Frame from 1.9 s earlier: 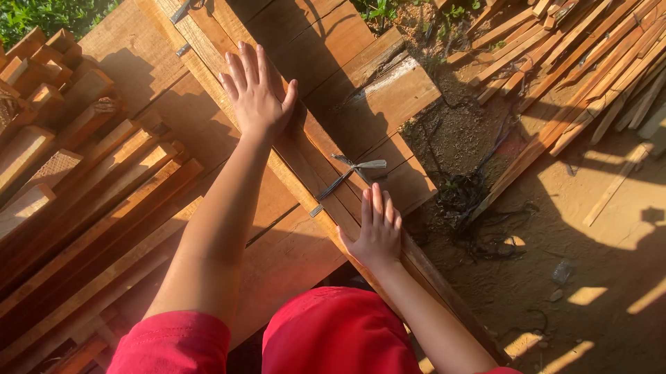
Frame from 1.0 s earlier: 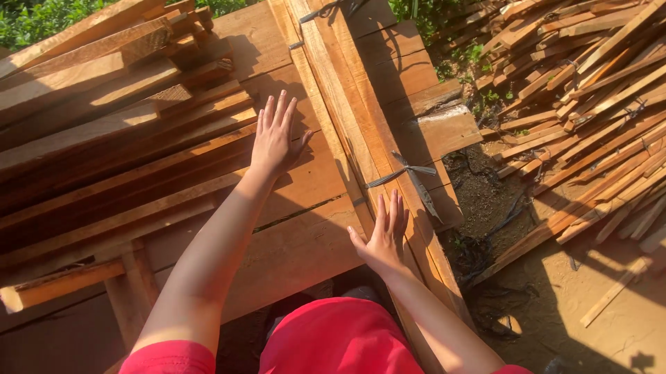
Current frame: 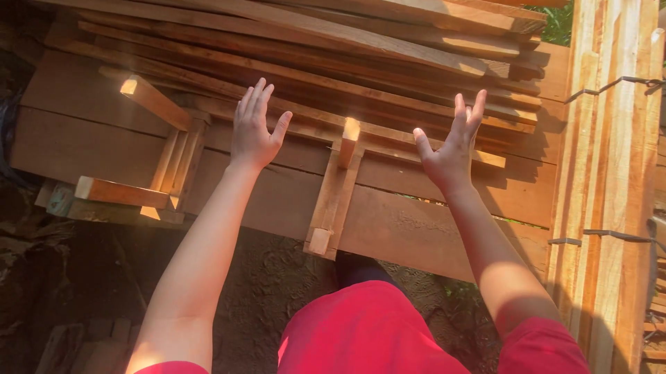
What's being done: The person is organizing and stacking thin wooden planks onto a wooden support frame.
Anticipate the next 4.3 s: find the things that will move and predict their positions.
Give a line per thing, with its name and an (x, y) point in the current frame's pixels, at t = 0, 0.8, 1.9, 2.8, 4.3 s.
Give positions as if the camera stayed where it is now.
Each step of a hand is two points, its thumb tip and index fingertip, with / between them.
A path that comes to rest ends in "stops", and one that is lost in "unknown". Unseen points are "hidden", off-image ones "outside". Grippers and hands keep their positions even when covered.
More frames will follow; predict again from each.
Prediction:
long pale wooden plank: (286, 19) (286, 19) (286, 19) (286, 19) (249, 44)
left hand: (290, 113)/(273, 84) (171, 20)/(164, 1) (175, 55)/(177, 52) (162, 58)/(165, 58) (208, 40)/(203, 16)
right hand: (415, 131)/(457, 90) (299, 72)/(325, 44) (285, 67)/(299, 60) (280, 64)/(292, 56) (226, 32)/(256, 34)

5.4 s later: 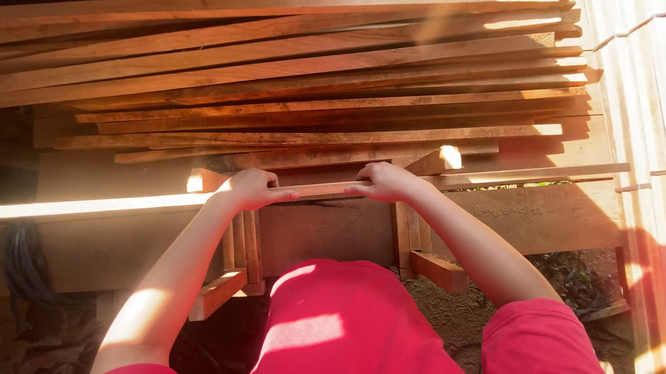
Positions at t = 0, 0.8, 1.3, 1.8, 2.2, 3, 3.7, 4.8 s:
long pale wooden plank: (297, 193) (287, 204) (283, 210) (280, 210) (280, 218) (285, 233) (288, 249) (297, 276)
left hand: (294, 198)/(272, 199) (296, 213)/(294, 199) (299, 211)/(290, 203) (299, 213)/(290, 199) (298, 225)/(288, 212) (297, 236)/(276, 217) (294, 257)/(281, 241) (306, 281)/(295, 265)
right hand: (348, 191)/(360, 188) (347, 212)/(351, 196) (343, 218)/(354, 203) (346, 215)/(353, 198) (343, 222)/(353, 210) (347, 232)/(353, 216) (350, 248)/(357, 232) (357, 272)/(365, 260)

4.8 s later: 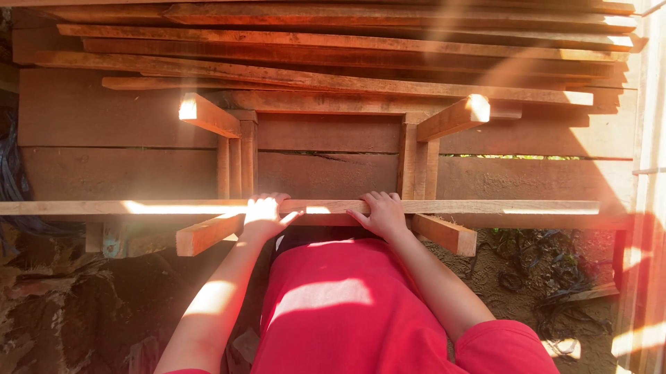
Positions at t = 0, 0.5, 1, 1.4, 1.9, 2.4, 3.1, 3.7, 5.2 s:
split orange wooden plank: (341, 41) (341, 41) (341, 41) (341, 41) (341, 41) (341, 41) (344, 38) (347, 71) (347, 137)
left hand: (297, 214)/(288, 198) (302, 217)/(293, 199) (303, 215)/(294, 199) (305, 213)/(294, 196) (301, 209)/(292, 194) (318, 196)/(296, 189) (303, 55)/(292, 19) (288, 70)/(287, 52) (282, 145)/(277, 125)
right hand: (352, 211)/(362, 200) (354, 210)/(366, 203) (353, 207)/(367, 201) (354, 204)/(366, 198) (353, 201)/(364, 194) (358, 181)/(365, 183) (364, 58)/(374, 27) (372, 69)/(380, 55) (362, 147)/(371, 124)

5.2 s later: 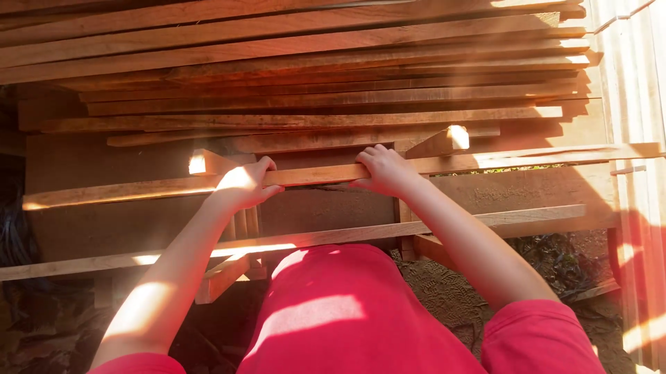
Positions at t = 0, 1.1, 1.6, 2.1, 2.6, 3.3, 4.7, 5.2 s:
split orange wooden plank: (338, 173) (323, 179) (322, 198) (322, 226) (323, 232) stops
left hand: (278, 191)/(272, 172) (296, 186)/(291, 175) (298, 205)/(292, 194) (296, 231)/(292, 220) (296, 236)/(291, 222) (299, 239)/(291, 231) (302, 236)/(303, 227) (300, 242)/(300, 229)
right hand: (353, 184)/(358, 161) (340, 181)/(353, 174) (342, 190)/(355, 194) (343, 219)/(354, 220) (345, 225)/(354, 223) (343, 236)/(355, 225) (343, 234)/(348, 223) (344, 233)/(348, 226)

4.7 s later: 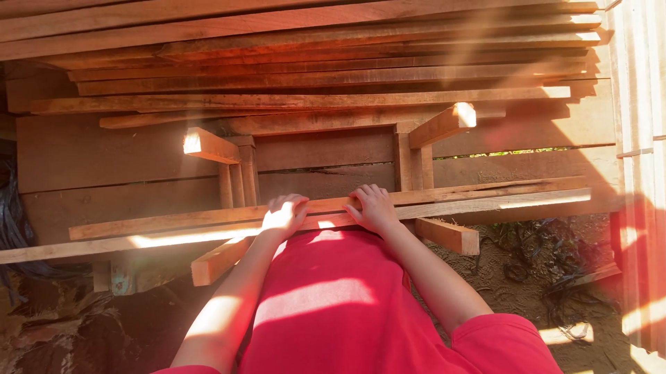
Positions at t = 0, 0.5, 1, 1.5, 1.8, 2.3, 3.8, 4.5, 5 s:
mottled brown wooden plank: (302, 102) (302, 102) (302, 102) (302, 102) (309, 109) (312, 118) (328, 147) (321, 156) (319, 165)
left hand: (306, 211)/(307, 202) (304, 216)/(304, 204) (304, 211)/(302, 206) (292, 146)/(288, 136) (284, 119)/(278, 96) (276, 125)/(274, 114) (272, 158)/(272, 136) (277, 168)/(276, 149) (285, 178)/(286, 162)
right hand: (348, 208)/(352, 197) (349, 208)/(352, 201) (349, 205)/(352, 200) (362, 130)/(375, 115) (367, 120)/(376, 95) (372, 118)/(373, 99) (392, 150)/(395, 131) (384, 158)/(385, 139) (371, 167)/(374, 151)

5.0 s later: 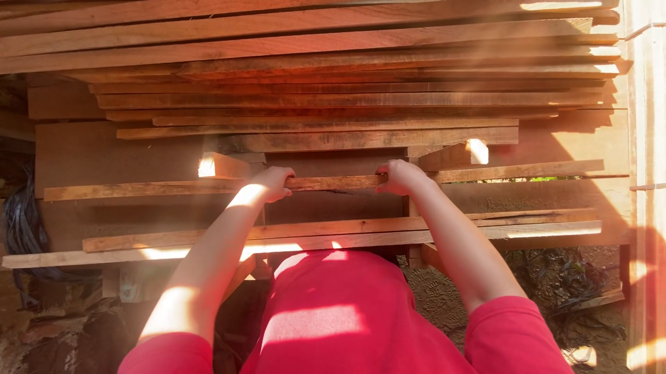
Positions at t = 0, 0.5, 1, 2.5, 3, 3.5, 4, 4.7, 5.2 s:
mottled brown wooden plank: (325, 184) (327, 185) (327, 194) (328, 217) (332, 216) (329, 224) (325, 234) (327, 245) (329, 246)
left hand: (290, 198)/(292, 181) (305, 198)/(297, 178) (307, 196)/(300, 190) (306, 220)/(297, 213) (305, 225)/(299, 210) (303, 235)/(297, 224) (306, 246)/(304, 230) (306, 254)/(305, 235) (305, 257)/(305, 240)
right hand: (376, 193)/(380, 175) (360, 194)/(368, 178) (355, 189)/(366, 191) (354, 213)/(363, 212) (358, 217)/(365, 210) (359, 226)/(367, 215) (362, 244)/(364, 226) (363, 253)/(362, 235) (364, 251)/(365, 237)

